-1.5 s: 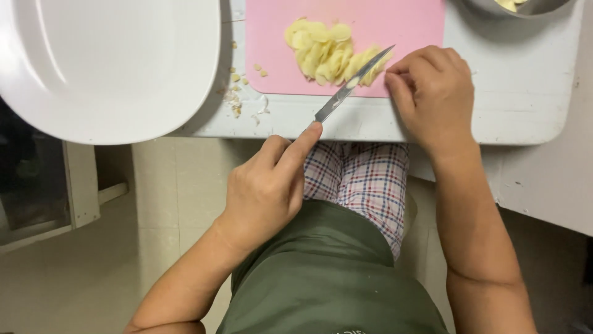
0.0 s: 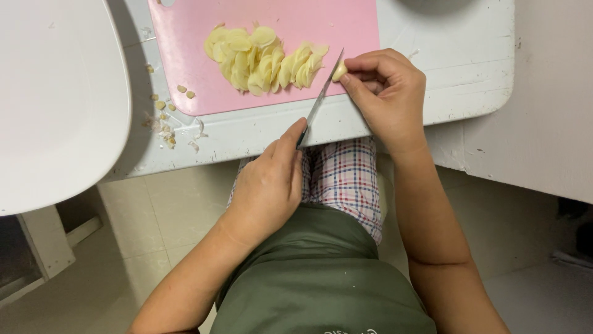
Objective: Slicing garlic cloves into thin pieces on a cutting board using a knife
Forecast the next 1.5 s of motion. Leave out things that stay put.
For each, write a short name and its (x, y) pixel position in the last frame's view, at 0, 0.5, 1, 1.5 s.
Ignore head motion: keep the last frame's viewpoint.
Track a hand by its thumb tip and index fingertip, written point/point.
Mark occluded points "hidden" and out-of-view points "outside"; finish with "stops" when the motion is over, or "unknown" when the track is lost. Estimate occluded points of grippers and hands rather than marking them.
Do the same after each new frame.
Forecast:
small knife with dark handle: (316, 107) (310, 101) (343, 121) (340, 127)
peeled garlic clove: (339, 71) (347, 72) (330, 96) (331, 109)
left hand: (296, 158)/(299, 122) (288, 154)/(290, 118) (307, 152)/(311, 138) (303, 154)/(317, 125)
right hand: (341, 74)/(346, 65) (346, 80)/(359, 53) (335, 106)/(336, 89) (333, 119)/(331, 92)

